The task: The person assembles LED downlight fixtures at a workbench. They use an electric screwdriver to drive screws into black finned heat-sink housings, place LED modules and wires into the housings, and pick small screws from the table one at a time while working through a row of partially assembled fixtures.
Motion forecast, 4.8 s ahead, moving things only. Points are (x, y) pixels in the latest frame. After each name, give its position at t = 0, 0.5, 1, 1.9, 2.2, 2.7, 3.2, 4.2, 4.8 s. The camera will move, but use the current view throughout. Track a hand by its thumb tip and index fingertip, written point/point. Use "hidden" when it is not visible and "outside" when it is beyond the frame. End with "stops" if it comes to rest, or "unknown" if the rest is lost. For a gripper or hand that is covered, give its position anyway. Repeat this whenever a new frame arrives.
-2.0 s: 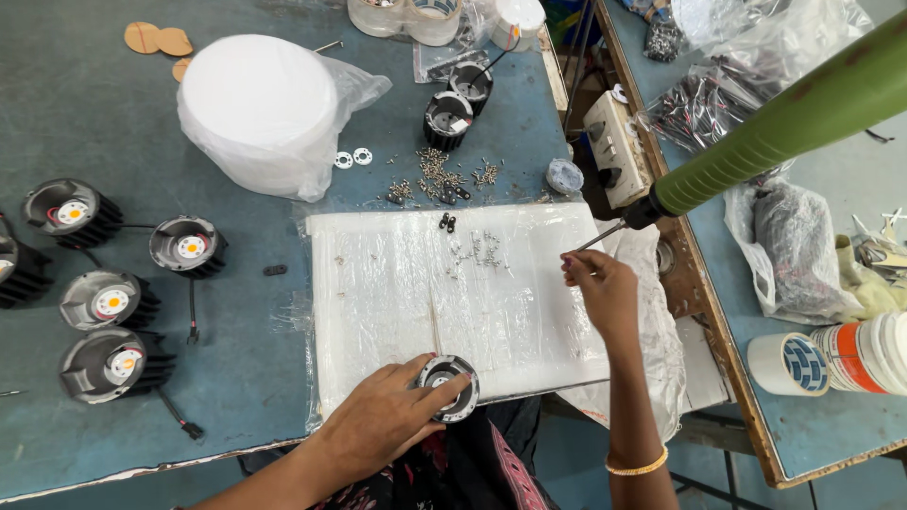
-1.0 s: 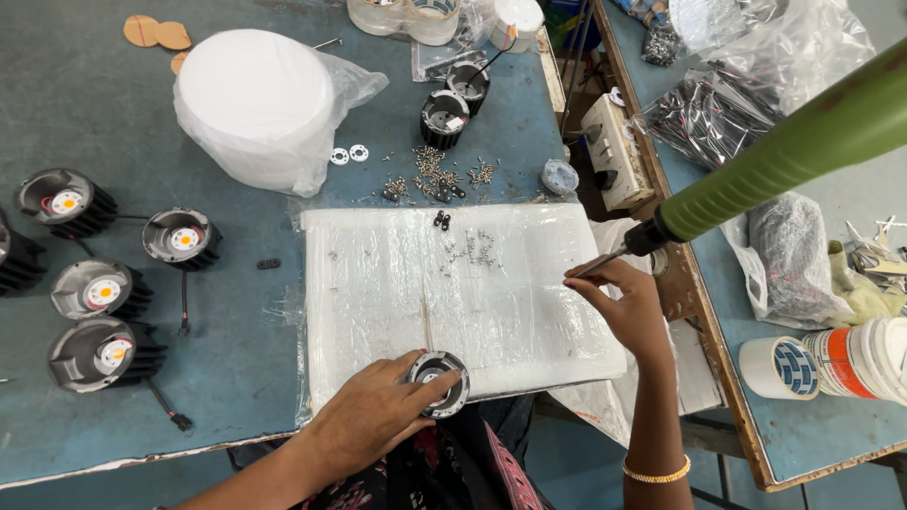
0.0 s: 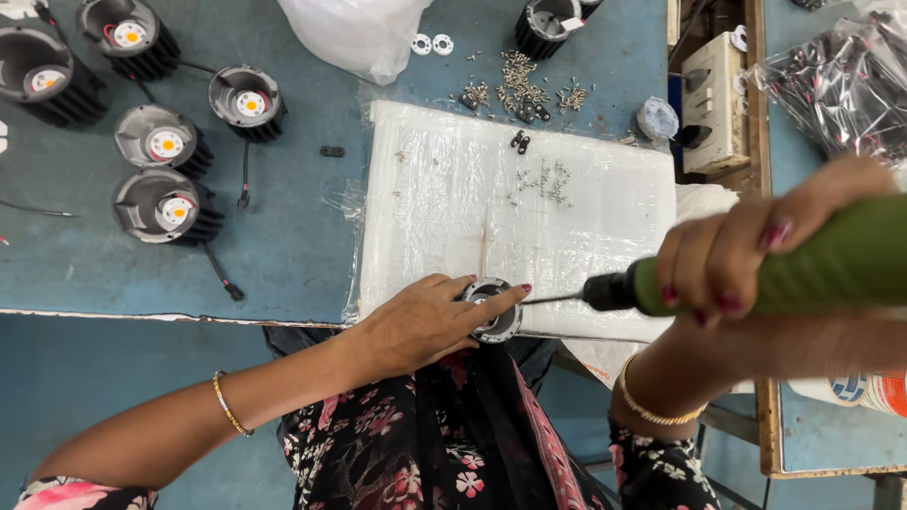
green electric screwdriver: (794, 265) (737, 310) (720, 293) (775, 264) (783, 126) outside outside (828, 35) (839, 50)
black finned LED housing: (492, 310) (493, 313) (495, 313) (494, 310) (494, 316) (496, 269) stops
left hand: (476, 347)/(526, 286) (476, 346)/(522, 290) (480, 345)/(518, 295) (478, 347)/(519, 300) (470, 344)/(528, 308) (473, 306)/(528, 238) (481, 232)/(484, 192) (518, 192)/(514, 185) (517, 199)/(527, 190)
right hand: (902, 278)/(771, 241) outside/(701, 298) (873, 375)/(671, 284) outside/(763, 240) outside/(809, 81) (815, 40)/outside (742, 24)/outside outside/(762, 62) outside/(778, 82)

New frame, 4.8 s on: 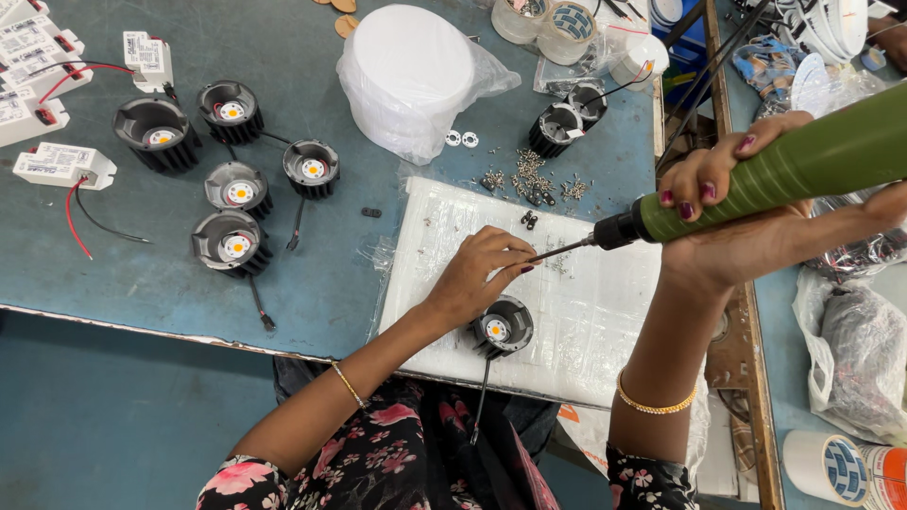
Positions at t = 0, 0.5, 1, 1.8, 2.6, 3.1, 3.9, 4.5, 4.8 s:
green electric screwdriver: (779, 167) (773, 216) (764, 337) (733, 325) (714, 329) (699, 323) (695, 304) (700, 302) (735, 313)
black finned LED housing: (500, 326) (503, 328) (510, 340) (501, 352) (501, 355) (503, 356) (507, 351) (506, 347) (510, 343)
left hand: (524, 270)/(533, 263) (532, 373)/(491, 273) (490, 383)/(501, 326) (471, 377)/(492, 343) (473, 377)/(493, 349) (474, 380)/(492, 351) (495, 382)/(495, 349) (495, 379)/(498, 345) (505, 379)/(500, 326)
right hand: (900, 226)/(738, 187) outside/(769, 207) outside/(798, 297) (868, 362)/(733, 290) (828, 369)/(675, 296) (810, 376)/(649, 293) (710, 334)/(620, 284) (605, 279)/(621, 279) (669, 283)/(678, 280)

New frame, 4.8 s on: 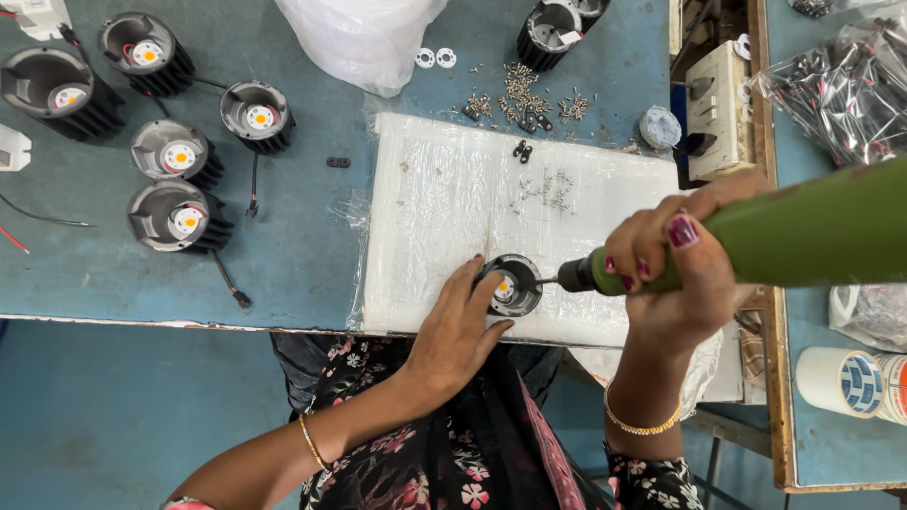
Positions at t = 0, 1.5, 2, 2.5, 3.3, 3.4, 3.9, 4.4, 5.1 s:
green electric screwdriver: (758, 241) (724, 290) (741, 249) (868, 230) (865, 155) stops
black finned LED housing: (510, 286) (513, 291) (513, 286) (491, 285) (459, 281) (460, 281) (468, 273) stops
left hand: (507, 323)/(498, 272) (517, 328)/(501, 260) (521, 317)/(501, 253) (496, 291)/(459, 231) (457, 329)/(464, 234) (464, 318)/(470, 238) (473, 305)/(485, 254) (471, 310)/(491, 267) (484, 313)/(490, 275)
right hand: (685, 220)/(695, 215) (633, 309)/(646, 295) (663, 272)/(666, 257) (663, 339)/(725, 263) (481, 273)/(477, 240) (480, 268)/(474, 246) (476, 310)/(486, 299) (478, 318)/(483, 315) (546, 250)/(532, 250)

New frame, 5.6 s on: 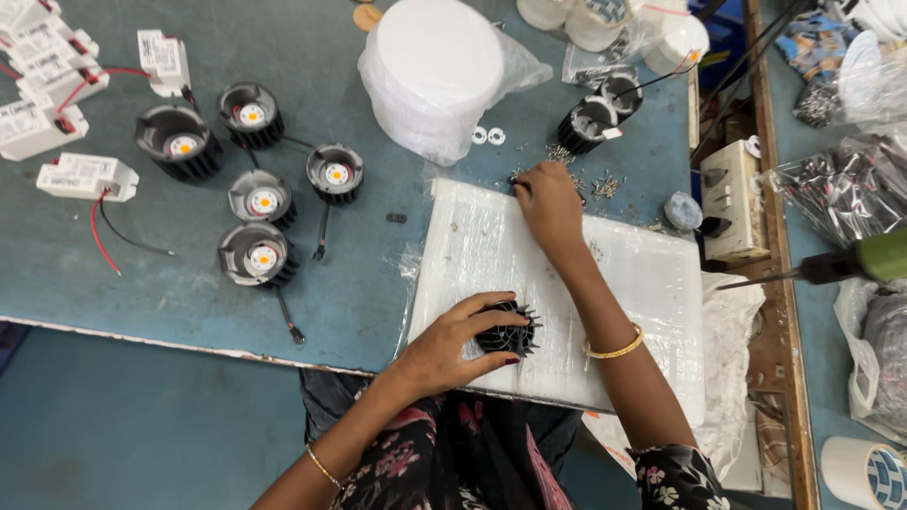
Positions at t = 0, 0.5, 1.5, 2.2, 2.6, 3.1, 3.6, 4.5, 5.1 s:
green electric screwdriver: (872, 258) (872, 258) (872, 258) outside outside (869, 108) (806, 103) (801, 96) (835, 97)
small black plastic cable clamp: (516, 181) (513, 260) (554, 284) (583, 196) (579, 201) (581, 204) (582, 208) (581, 206) hidden
left hand: (510, 359)/(520, 322) (503, 261)/(509, 247) (539, 289)/(546, 272) (595, 208)/(597, 199) (589, 213)/(591, 204) (592, 215)/(594, 206) (590, 219)/(590, 210) (586, 217)/(588, 210) (582, 205)/(580, 204)
right hand: (516, 186)/(519, 180) (522, 263)/(516, 253) (567, 290)/(558, 279) outside outside/(860, 222) (862, 150)/(811, 100) (814, 139)/(763, 109) (806, 128)/(752, 103) (833, 128)/(785, 87)

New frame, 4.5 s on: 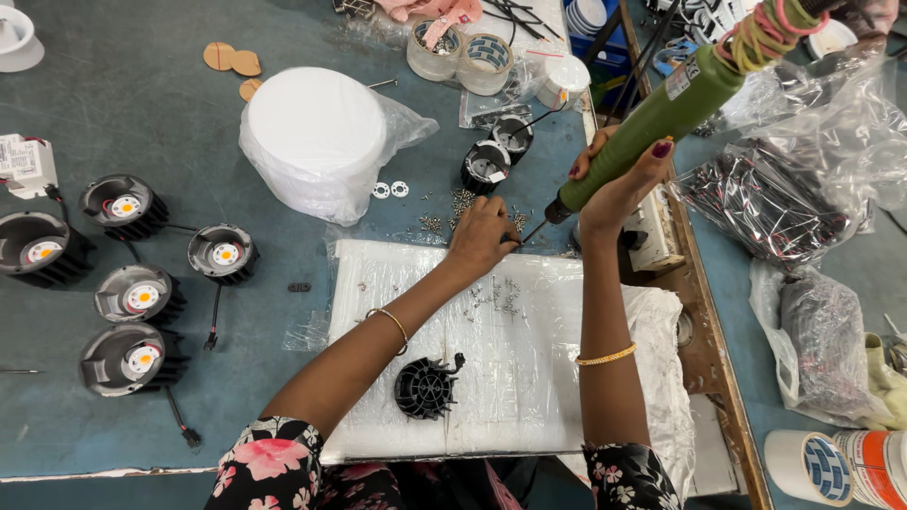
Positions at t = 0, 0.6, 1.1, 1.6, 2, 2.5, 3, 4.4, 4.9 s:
green electric screwdriver: (655, 125) (691, 125) (691, 125) (691, 124) (673, 122) (648, 127) (644, 127) (651, 123) (740, 111)
small black plastic cable clamp: (509, 238) hidden hidden hidden hidden hidden hidden hidden (476, 232)
left hand: (516, 248)/(516, 241) (510, 237)/(508, 236) (505, 229)/(517, 242) (502, 234)/(505, 239) (494, 239)/(495, 236) (497, 245)/(498, 236) (497, 246)/(500, 237) (498, 234)/(489, 230) (472, 230)/(468, 229)
right hand: (670, 150)/(628, 130) (693, 147)/(652, 113) (692, 144)/(653, 116) (697, 144)/(654, 117) (682, 143)/(640, 120) (658, 148)/(619, 114) (655, 148)/(616, 118) (667, 144)/(628, 113) (742, 136)/(794, 103)

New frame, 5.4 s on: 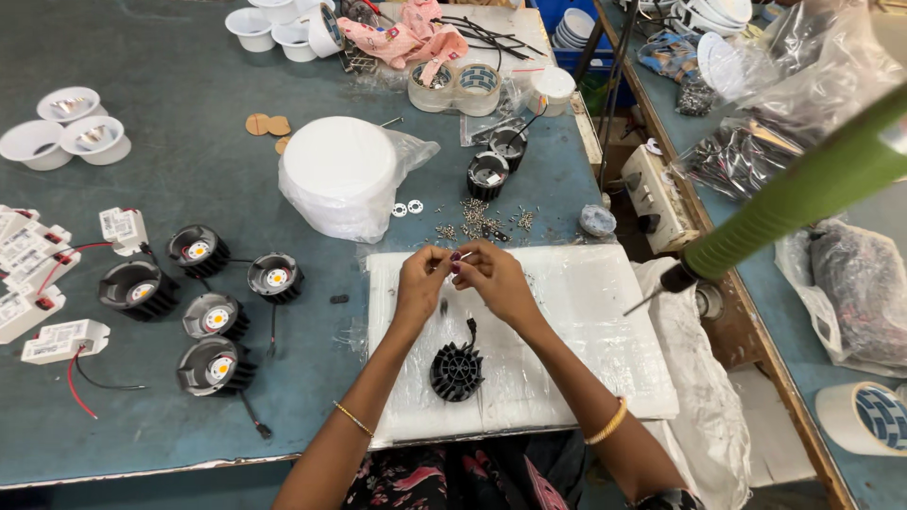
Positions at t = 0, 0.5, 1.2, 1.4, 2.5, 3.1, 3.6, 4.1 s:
small black plastic cable clamp: (444, 306) (444, 306) (432, 311) (449, 311) (481, 314) (481, 316) (476, 299) (484, 295)
left hand: (454, 254)/(454, 258) (433, 242)/(434, 238) (417, 324)/(418, 310) (437, 319)/(437, 310) (456, 320)/(466, 307) (469, 317)/(463, 312) (469, 286)/(460, 300) (470, 304)/(474, 293)
right hand: (459, 263)/(457, 251) (447, 327)/(431, 322) (441, 308)/(440, 313) (457, 307)/(459, 315) (483, 302)/(487, 318) (483, 309)/(485, 321) (479, 304)/(484, 303) (494, 286)/(492, 298)

